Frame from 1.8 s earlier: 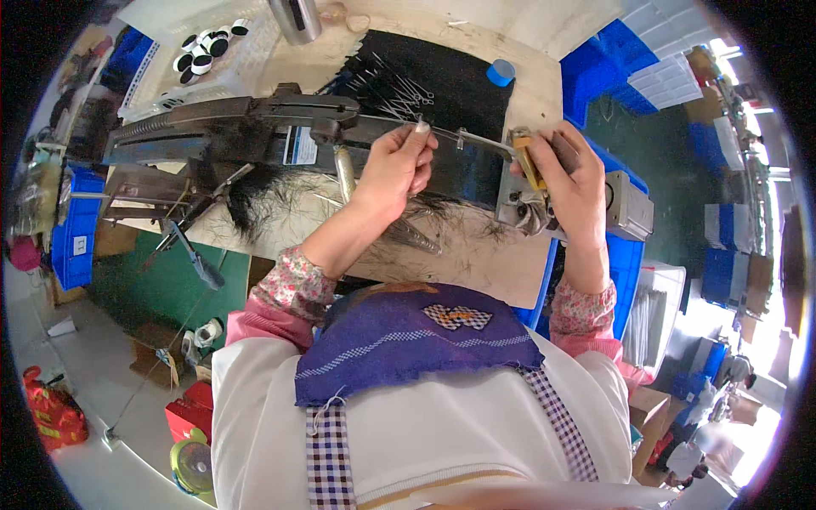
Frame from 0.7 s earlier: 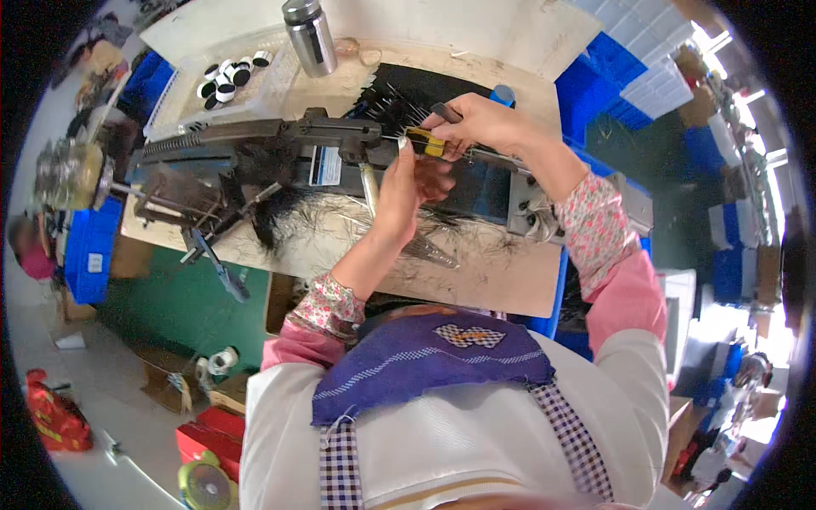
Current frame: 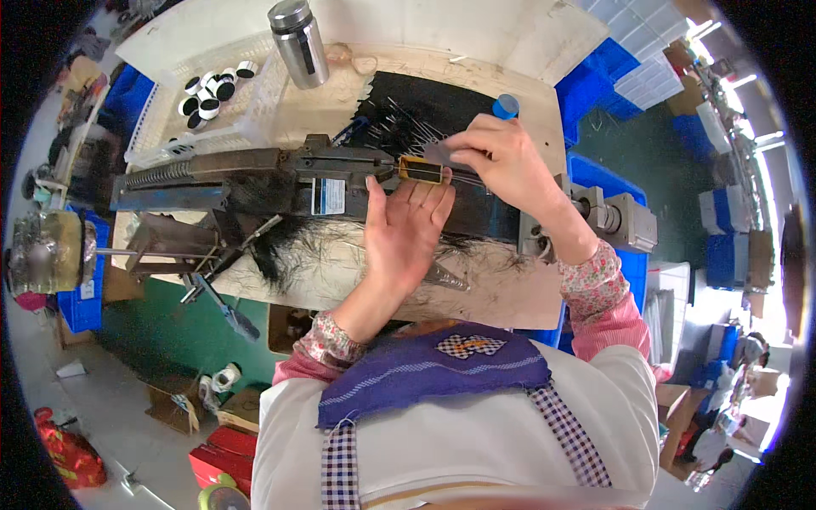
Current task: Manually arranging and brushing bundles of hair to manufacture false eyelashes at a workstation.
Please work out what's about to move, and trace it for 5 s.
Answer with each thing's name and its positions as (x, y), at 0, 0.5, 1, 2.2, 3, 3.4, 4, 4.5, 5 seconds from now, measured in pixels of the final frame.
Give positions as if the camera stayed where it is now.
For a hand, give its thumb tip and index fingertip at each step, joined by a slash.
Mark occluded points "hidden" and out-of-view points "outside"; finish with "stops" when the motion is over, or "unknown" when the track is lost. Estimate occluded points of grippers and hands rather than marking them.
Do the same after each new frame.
small yellow channel holder: (422, 170) (421, 167) (418, 169) (446, 194) (448, 204) stops
flat grey metal comb: (440, 153) (435, 158) (420, 160) (453, 256) (557, 241) (521, 227) (455, 189) (444, 175) (431, 160)
silver clamp lever handle: (398, 231) (398, 231) (398, 231) (398, 231) (398, 231) (398, 231) (366, 197) (300, 216) (300, 216)
blue-handled dispenser lever: (238, 323) (238, 323) (238, 323) (238, 323) (202, 327) (240, 327) stops
U-shaped brush wire: (464, 177) (464, 177) (464, 177) (464, 177) (464, 177) (464, 177) (434, 173) (439, 130) hidden
U-shaped brush wire: hidden hidden hidden hidden (519, 237) (456, 282) (468, 226) (475, 188) (404, 162)
left hand: (367, 177)/(429, 166) (372, 170)/(434, 166) (361, 168)/(421, 164) (425, 189)/(440, 189) (219, 326)/(182, 331) (435, 279)/(433, 270) (335, 212)/(353, 217) (461, 200)/(456, 200) (376, 191)/(387, 177)
right hand: (456, 155)/(452, 149) (456, 165)/(449, 158) (438, 164)/(430, 155) (466, 261)/(462, 253) (534, 233)/(539, 224) (479, 234)/(472, 220) (475, 187)/(462, 176) (453, 149)/(459, 131) (418, 166)/(417, 152)

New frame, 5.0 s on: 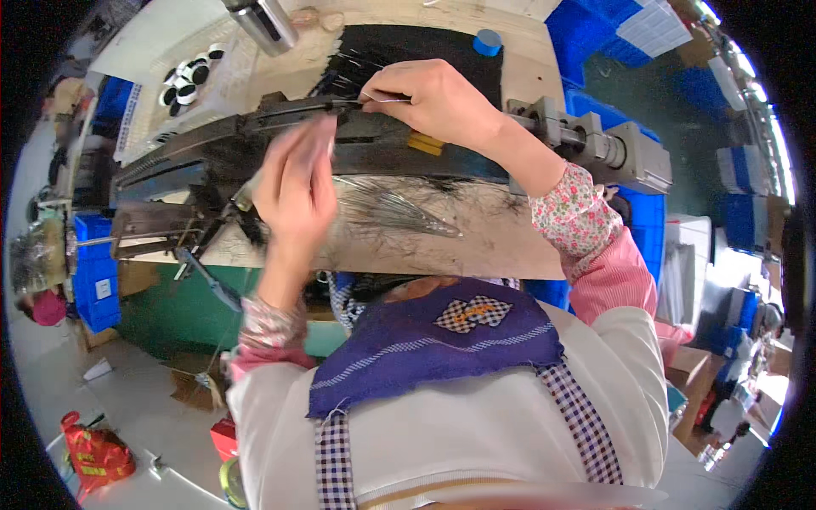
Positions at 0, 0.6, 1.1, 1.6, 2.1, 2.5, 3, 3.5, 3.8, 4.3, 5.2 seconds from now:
small yellow channel holder: (426, 143) (426, 143) (426, 143) (435, 144) (484, 236) (407, 83) (400, 107) (375, 116) (377, 114) (376, 110) (359, 109)
flat grey metal comb: (386, 98) (359, 111) (371, 116) (441, 167) (499, 219) (464, 149) (411, 66) (373, 99) (369, 103) (381, 99) hidden
silver clamp lever handle: (245, 194) (259, 172) (345, 174) stops
U-shaped brush wire: (348, 103) (353, 112) (382, 110) (415, 110) stops
left hand: (324, 139)/(328, 121) (238, 145)/(278, 135) (377, 181)/(367, 180) (239, 204)/(252, 202) (428, 116)/(435, 137) (391, 111)/(407, 126) (383, 108)/(426, 111) (322, 128)/(390, 109) (319, 133)/(381, 107) (319, 121)/(381, 104) (304, 114)/(368, 112)
right hand: (372, 107)/(370, 93) (368, 117)/(363, 107) (377, 118)/(369, 105) (438, 135)/(450, 127) (488, 227)/(498, 216) (423, 70)/(410, 60) (406, 96)/(397, 88) (399, 106)/(382, 90) (390, 102)/(383, 95) (402, 99)/(392, 93) (392, 124)/(393, 107)

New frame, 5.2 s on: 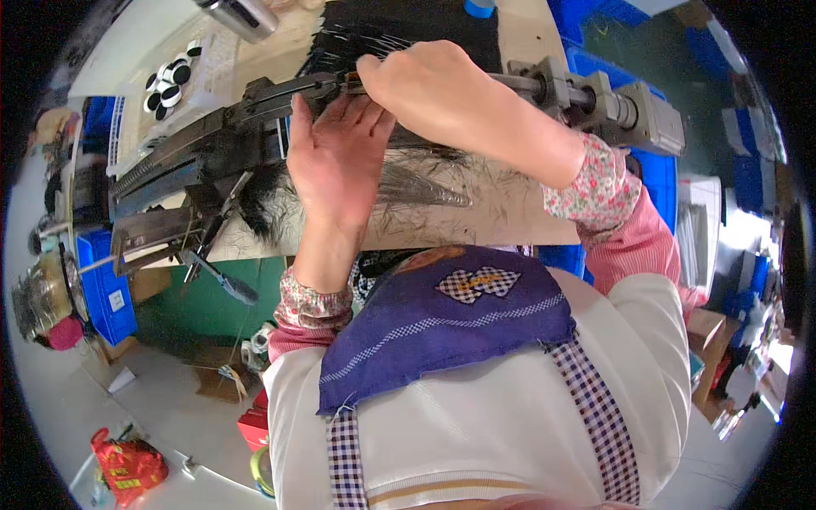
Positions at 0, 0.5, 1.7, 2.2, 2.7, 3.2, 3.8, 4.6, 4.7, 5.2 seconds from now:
small yellow channel holder: (353, 83) (423, 111) (432, 104) (432, 104) (432, 104) (432, 104) (432, 104) (432, 104) (427, 102) (461, 164)
flat grey metal comb: hidden hidden (512, 74) (411, 97) (400, 91) (387, 85) (359, 75) (432, 156) hidden hidden
silver clamp lever handle: (351, 151) (351, 151) (351, 151) (314, 135) (269, 160) (269, 160) (250, 169) (342, 156) stops
U-shaped brush wire: (413, 78) (413, 78) (413, 78) (388, 82) (392, 29) hidden hidden hidden hidden hidden
U-shaped brush wire: hidden hidden (279, 167) (264, 142) (473, 104) (354, 84) (347, 77) (409, 78) stops
left hand: (295, 94)/(363, 85) (406, 116)/(415, 107) (312, 187)/(328, 184) (283, 155)/(292, 160) (461, 125)/(458, 128) (320, 109)/(330, 85) (235, 139)/(261, 129) (266, 194)/(292, 201) (227, 210)/(258, 205) (367, 135)/(389, 151)
right hand: (389, 95)/(389, 77) (467, 196)/(451, 182) (473, 67)/(458, 59) (438, 92)/(429, 83) (422, 33)/(421, 19) (394, 90)/(381, 73) (354, 91)/(353, 80) (439, 158)/(425, 139) (445, 114)/(442, 99) (462, 154)/(475, 140)

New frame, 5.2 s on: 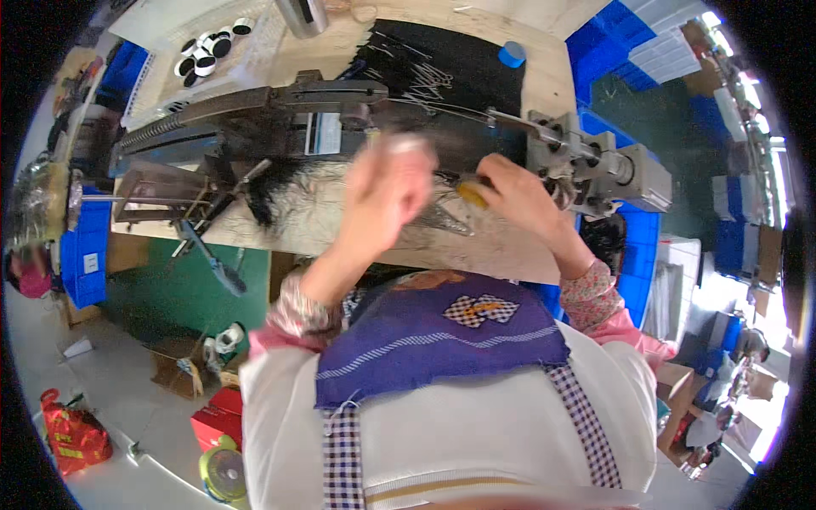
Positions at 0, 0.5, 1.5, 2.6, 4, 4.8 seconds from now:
small yellow channel holder: (473, 194) (483, 84) (407, 97) (419, 100) (442, 122) (442, 122)
flat grey metal comb: hidden hidden hidden (417, 91) hidden (572, 166)
left hand: (411, 144)/(423, 165) (424, 106)/(436, 124) (368, 100)/(439, 96) (366, 92)/(429, 91) (388, 214)/(417, 180) (428, 241)/(369, 160)
right hand: (475, 186)/(488, 176) (504, 86)/(491, 65) (431, 119)/(411, 103) (441, 99)/(432, 88) (441, 199)/(442, 192) (535, 160)/(534, 152)

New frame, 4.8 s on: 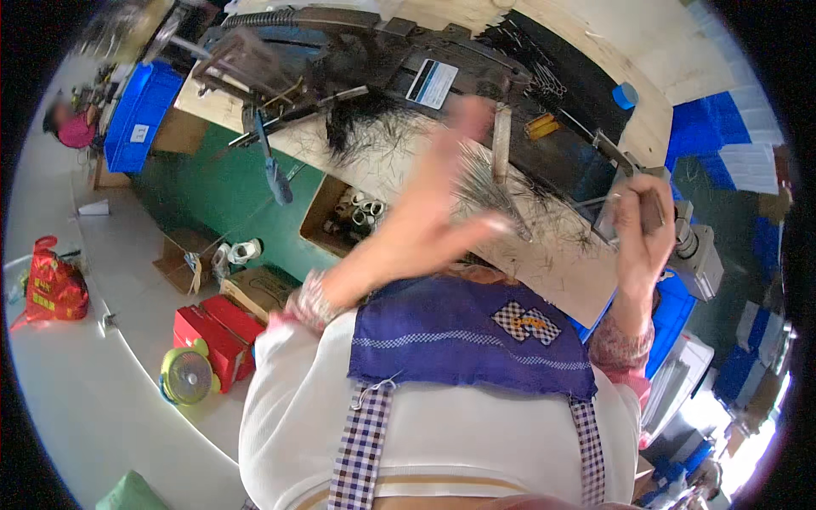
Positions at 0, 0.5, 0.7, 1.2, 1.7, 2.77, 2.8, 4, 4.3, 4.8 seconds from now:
small yellow channel holder: (541, 126) (541, 126) (541, 126) (541, 126) (541, 126) (541, 126) (541, 126) (562, 208) (517, 97) (542, 98)
flat grey metal comb: (651, 210) (589, 144) (566, 125) (559, 111) (552, 96) hidden hidden hidden (536, 93) (542, 93)
silver clamp lever handle: (501, 140) (501, 140) (506, 97) (408, 84) (408, 84) (491, 121) stops
U-shaped brush wire: (567, 119) (567, 119) (550, 102) (558, 57) hidden hidden hidden hidden hidden hidden
U-shaped brush wire: (590, 214) (525, 120) (501, 56) (572, 162) (522, 72) (570, 117) stops
left hand: (500, 220)/(477, 119) (530, 158)/(534, 178) (517, 113)/(532, 127) (556, 169)/(543, 172) (485, 62)/(511, 55) (449, 139)/(446, 140) (430, 137)/(428, 144) (531, 100)/(535, 118) (532, 101)/(538, 118) (514, 70)/(567, 101)
right hand: (622, 191)/(623, 183) (606, 140)/(601, 121) (585, 135)/(578, 115) (574, 81)/(579, 71) (544, 93)/(541, 78) (522, 132)/(512, 110) (522, 154)/(508, 129) (577, 211)/(579, 199) (544, 103)/(532, 88) (556, 84)/(546, 60)

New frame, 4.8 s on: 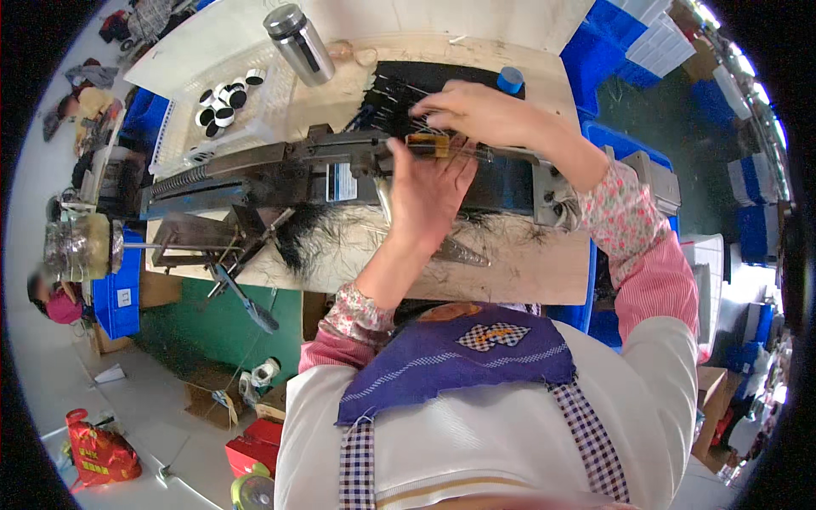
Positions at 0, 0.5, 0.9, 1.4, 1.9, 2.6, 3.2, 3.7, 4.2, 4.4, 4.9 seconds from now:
small yellow channel holder: (428, 144) (413, 146) (413, 146) (409, 143) (405, 140) (450, 176) stops
flat grey metal comb: (426, 139) (429, 138) (424, 140) (412, 136) hidden hidden (596, 169) (503, 151) (460, 175) (422, 108) (451, 143)
silver clamp lever handle: (384, 196) (384, 196) (384, 196) (384, 196) (384, 196) (384, 196) (384, 196) (384, 196) (313, 196) (311, 205) (311, 205)
blue-handled dispenser lever: (261, 316) (261, 316) (261, 316) (261, 316) (261, 316) (261, 316) (244, 301) (258, 318) stops
U-shaped brush wire: (462, 147) (462, 147) (462, 147) (462, 147) (462, 147) (462, 147) (462, 147) (462, 147) (430, 157) (408, 97) hidden
U-shaped brush wire: hidden hidden hidden hidden hidden (462, 232) (522, 212) (391, 194) (254, 192) (411, 219) (436, 144)
left hand: (391, 137)/(451, 131) (359, 157)/(423, 142) (361, 152)/(422, 143) (352, 155)/(415, 146) (362, 139)/(412, 142) (366, 269)/(361, 232) (276, 288)/(239, 282) (402, 233)/(409, 236) (275, 220)/(286, 199) (381, 251)/(391, 245) (424, 156)/(416, 155)
right hand: (431, 125)/(414, 107) (448, 136)/(435, 126) (449, 142)/(435, 135) (431, 146)/(422, 124) (439, 169)/(437, 146) (468, 233)/(474, 220) (569, 172)/(568, 167) (512, 137)/(505, 126) (480, 171)/(463, 160) (448, 118)/(440, 105) (456, 146)/(453, 137)

